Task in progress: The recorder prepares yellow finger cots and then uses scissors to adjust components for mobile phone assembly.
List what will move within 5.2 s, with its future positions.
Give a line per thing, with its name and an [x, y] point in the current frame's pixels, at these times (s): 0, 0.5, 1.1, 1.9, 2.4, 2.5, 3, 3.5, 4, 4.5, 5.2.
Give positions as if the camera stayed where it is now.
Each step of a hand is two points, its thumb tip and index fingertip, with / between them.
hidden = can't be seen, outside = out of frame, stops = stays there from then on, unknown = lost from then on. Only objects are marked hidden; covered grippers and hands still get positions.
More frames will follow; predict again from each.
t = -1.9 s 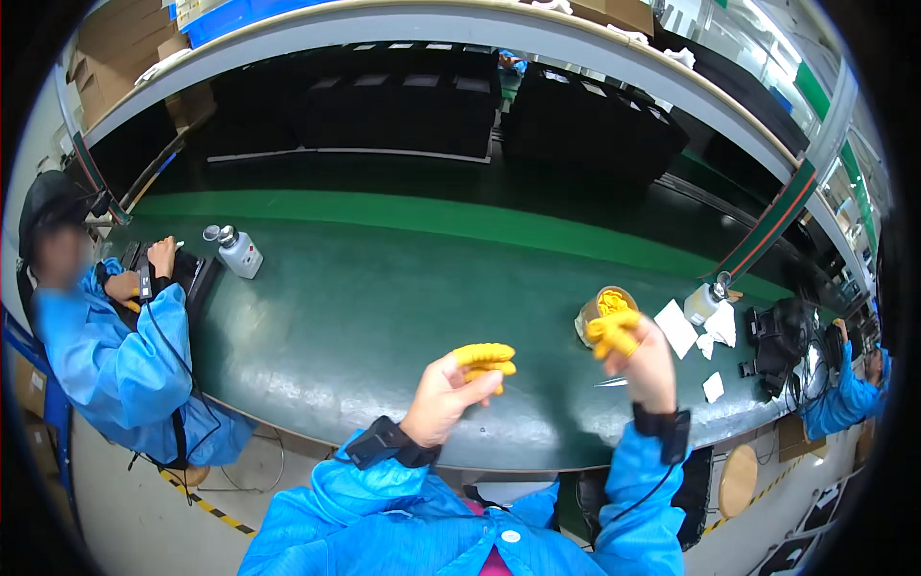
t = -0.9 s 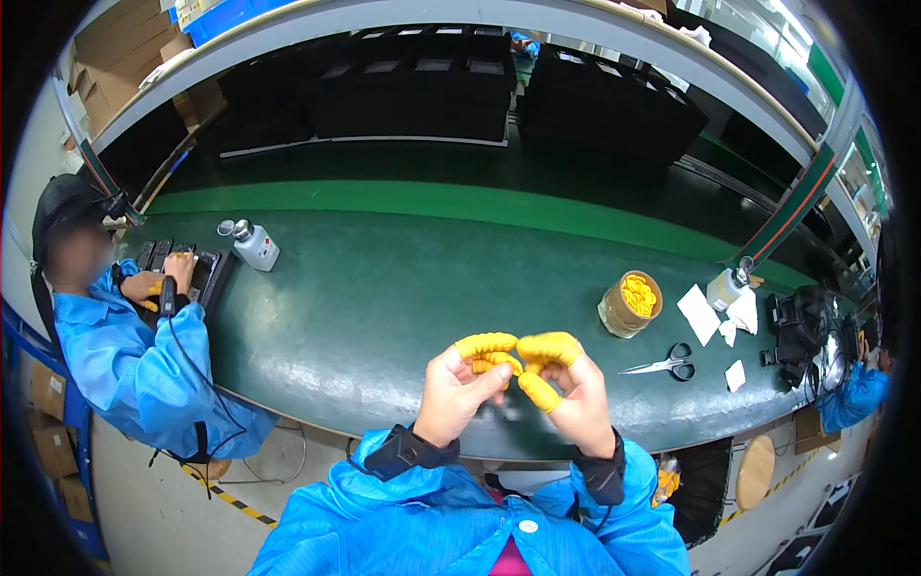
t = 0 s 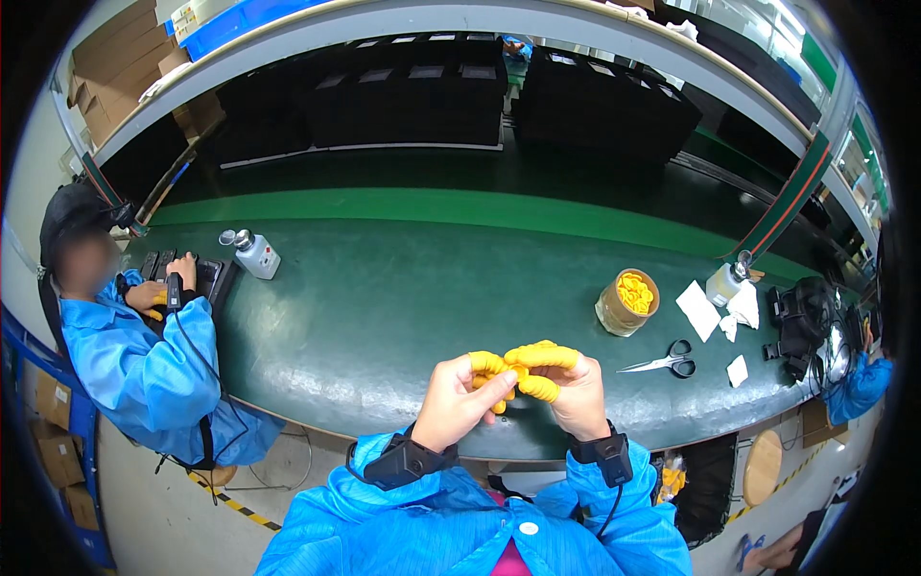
yellow finger cot: hidden hidden hidden hidden hidden hidden hidden [537, 380] [523, 380] [512, 381] [513, 381]
left hand: [513, 375]/[514, 371] [514, 390]/[515, 382] [527, 400]/[531, 381] [533, 394]/[536, 383] [549, 391]/[535, 382] [540, 395]/[517, 391] [530, 374]/[514, 382] [537, 401]/[536, 358] [517, 395]/[521, 368] [510, 388]/[510, 357] [508, 382]/[517, 363]
right hand: [521, 385]/[517, 356] [504, 413]/[499, 379] [510, 430]/[512, 389] [509, 419]/[513, 376] [538, 413]/[542, 360] [602, 361]/[603, 321] [661, 297]/[659, 285] [549, 381]/[542, 366] [516, 386]/[514, 369] [519, 379]/[517, 363] [525, 381]/[521, 361]

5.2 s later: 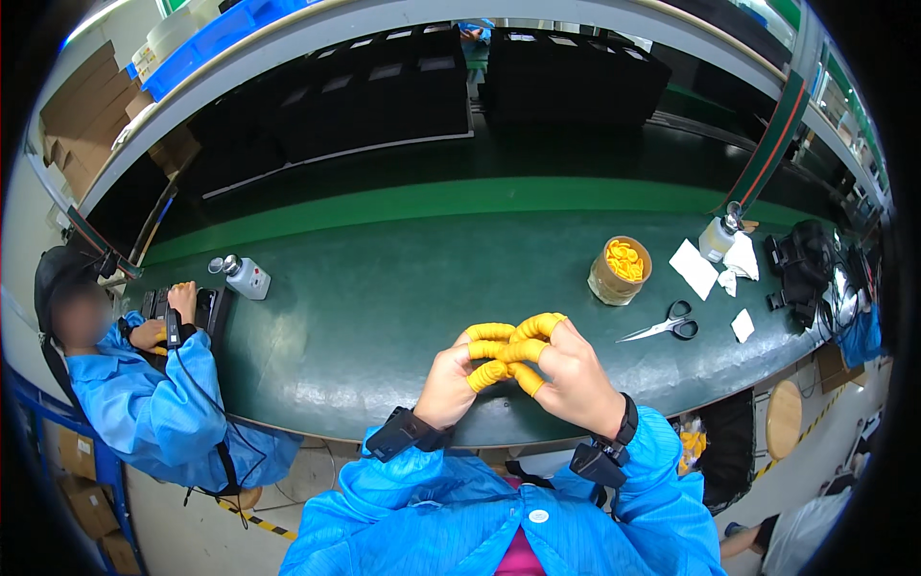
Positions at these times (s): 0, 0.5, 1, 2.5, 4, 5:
left hand: [504, 367]/[510, 347] [519, 384]/[514, 351] [506, 377]/[501, 346] [479, 354]/[487, 317] [521, 397]/[518, 392] [505, 354]/[478, 366]
right hand: [520, 364]/[511, 345] [514, 367]/[507, 352] [520, 361]/[517, 343] [581, 291]/[585, 275] [501, 427]/[499, 407] [688, 339]/[684, 325]

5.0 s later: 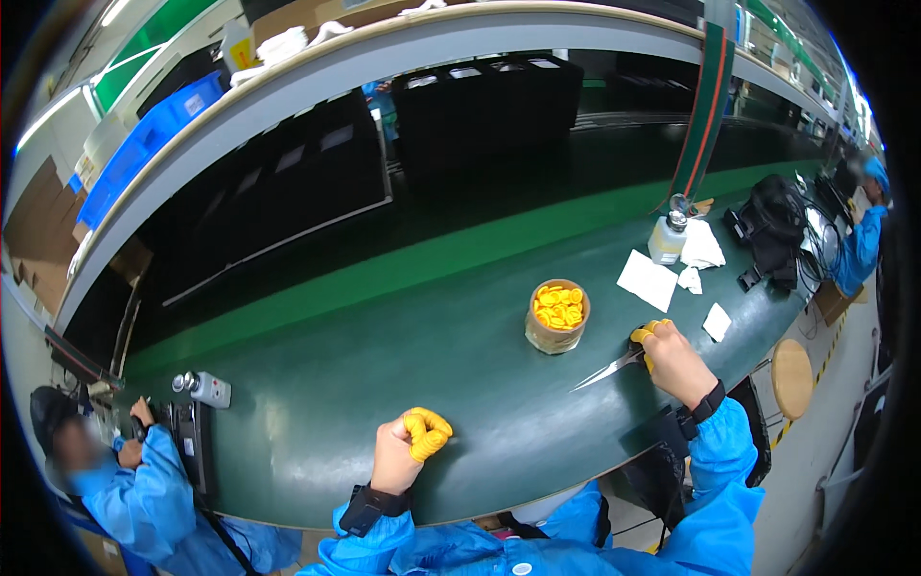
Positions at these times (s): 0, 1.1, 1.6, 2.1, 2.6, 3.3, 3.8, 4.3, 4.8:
black-handled scissors: [625, 360] [475, 467] [500, 472] [505, 471] [494, 495] [518, 463] [516, 468] [504, 486] [490, 486]
left hand: [446, 433]/[424, 448] [432, 444]/[398, 464] [449, 451]/[413, 468] [457, 453]/[418, 469] [496, 469]/[452, 478] [437, 467]/[437, 469] [440, 471]/[429, 478] [474, 491]/[482, 481] [468, 483]/[476, 475]
right hand: [655, 359]/[647, 346] [523, 474]/[506, 436] [545, 477]/[529, 440] [553, 476]/[537, 441] [527, 506]/[522, 472] [561, 464]/[555, 427] [554, 475]/[551, 434] [540, 494]/[523, 453] [531, 485]/[521, 454]

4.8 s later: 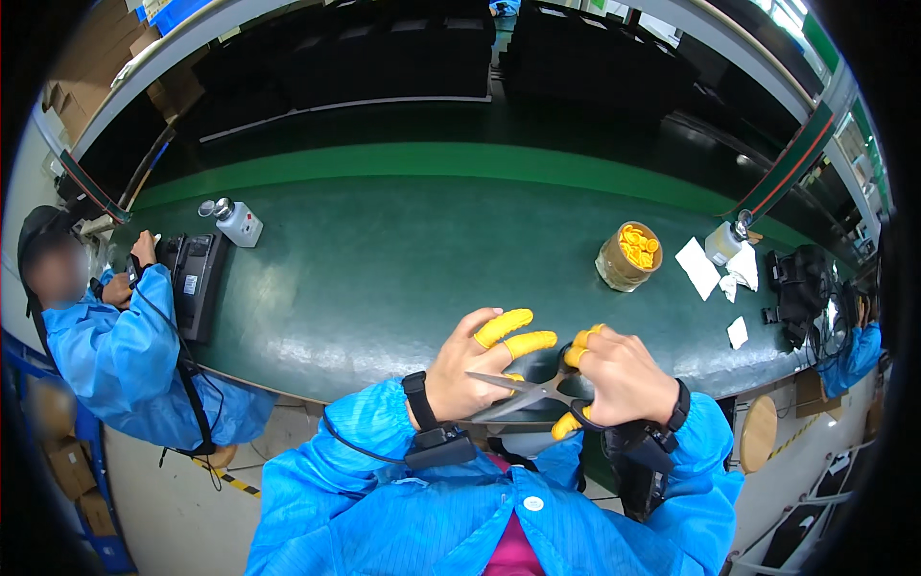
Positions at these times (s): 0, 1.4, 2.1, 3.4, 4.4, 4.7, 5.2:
black-handled scissors: [543, 390] [588, 366] [541, 396] [541, 392] [555, 364] [557, 371] [537, 385]
left hand: [515, 383]/[529, 377] [482, 378]/[487, 382] [510, 408]/[516, 403] [499, 431]/[500, 428] [486, 317]/[552, 340] [507, 329]/[567, 355] [525, 346]/[562, 359]
right hand: [574, 403]/[576, 367] [624, 373]/[632, 343] [577, 401]/[571, 373] [588, 389]/[581, 361] [596, 367]/[599, 337] [598, 369]/[593, 336] [586, 391]/[592, 371]

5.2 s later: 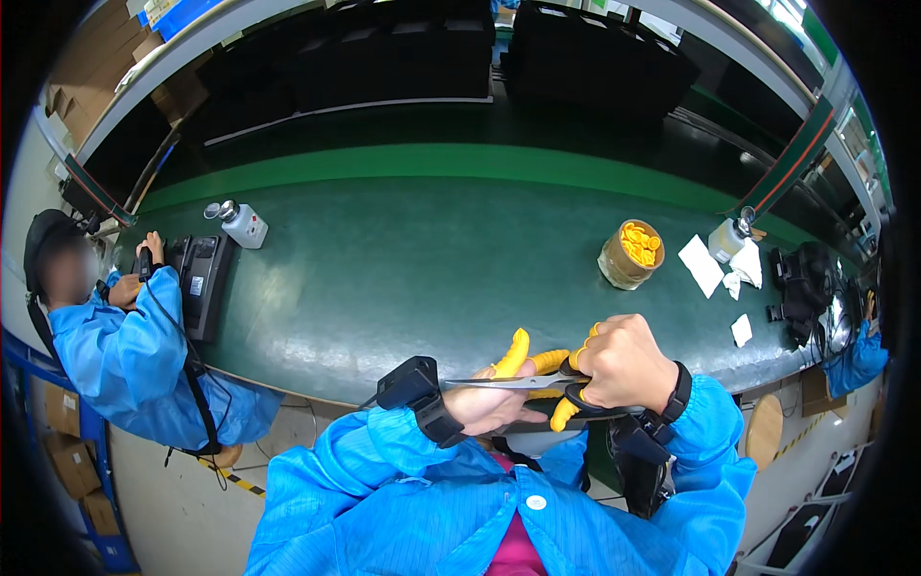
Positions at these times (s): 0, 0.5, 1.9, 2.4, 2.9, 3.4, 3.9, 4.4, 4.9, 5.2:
black-handled scissors: [538, 383] [586, 366] [587, 361] [584, 365] [548, 386] [570, 373] [566, 373] [579, 367] [460, 342] [519, 396]
left hand: [526, 344]/[564, 357] [453, 296]/[553, 336] [422, 292]/[536, 325] [419, 289]/[532, 322] [458, 304]/[564, 349] [396, 277]/[514, 294] [401, 276]/[520, 295] [400, 275]/[510, 287] [499, 324]/[515, 300] [536, 416]/[547, 419]
right hand: [587, 388]/[593, 369] [622, 375]/[633, 348] [624, 369]/[634, 346] [625, 371]/[630, 349] [595, 382]/[589, 363] [608, 376]/[612, 351] [600, 380]/[611, 356] [611, 372]/[615, 341] [514, 371]/[524, 344] [521, 365]/[510, 347]

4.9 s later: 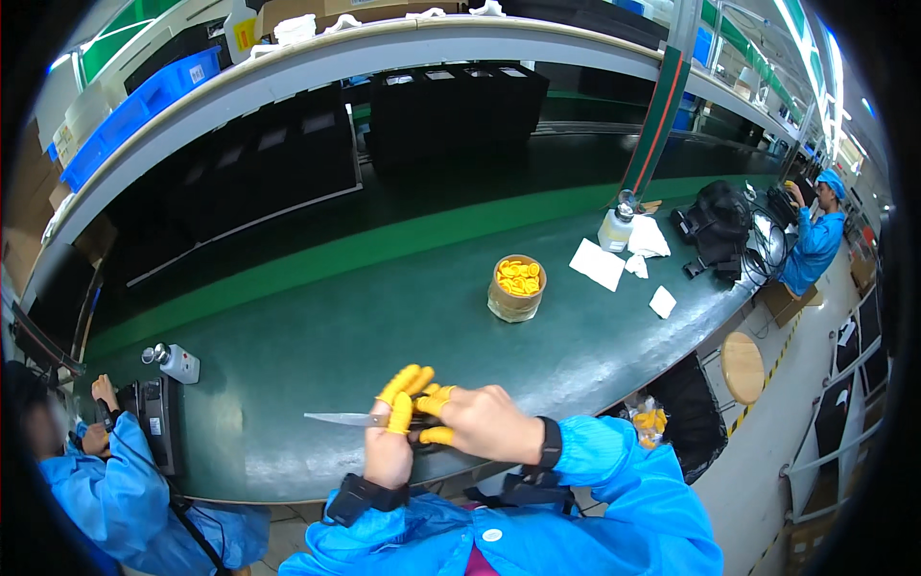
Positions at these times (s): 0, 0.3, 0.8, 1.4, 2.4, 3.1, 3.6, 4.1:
black-handled scissors: [378, 420] [446, 451] [466, 415] [389, 412] [403, 444] [399, 451] [402, 443] [416, 438]
left hand: [406, 395]/[416, 370] [470, 462]/[487, 460] [431, 435]/[449, 426] [421, 466]/[425, 436] [405, 465]/[383, 432] [412, 470]/[393, 438] [412, 467]/[389, 436] [409, 458]/[388, 433]
right hand: [435, 431]/[434, 406] [432, 425]/[418, 413] [496, 373]/[477, 367] [436, 389]/[430, 369] [460, 332]/[438, 321] [533, 279]/[516, 266] [482, 371]/[465, 362] [505, 382]/[485, 365]

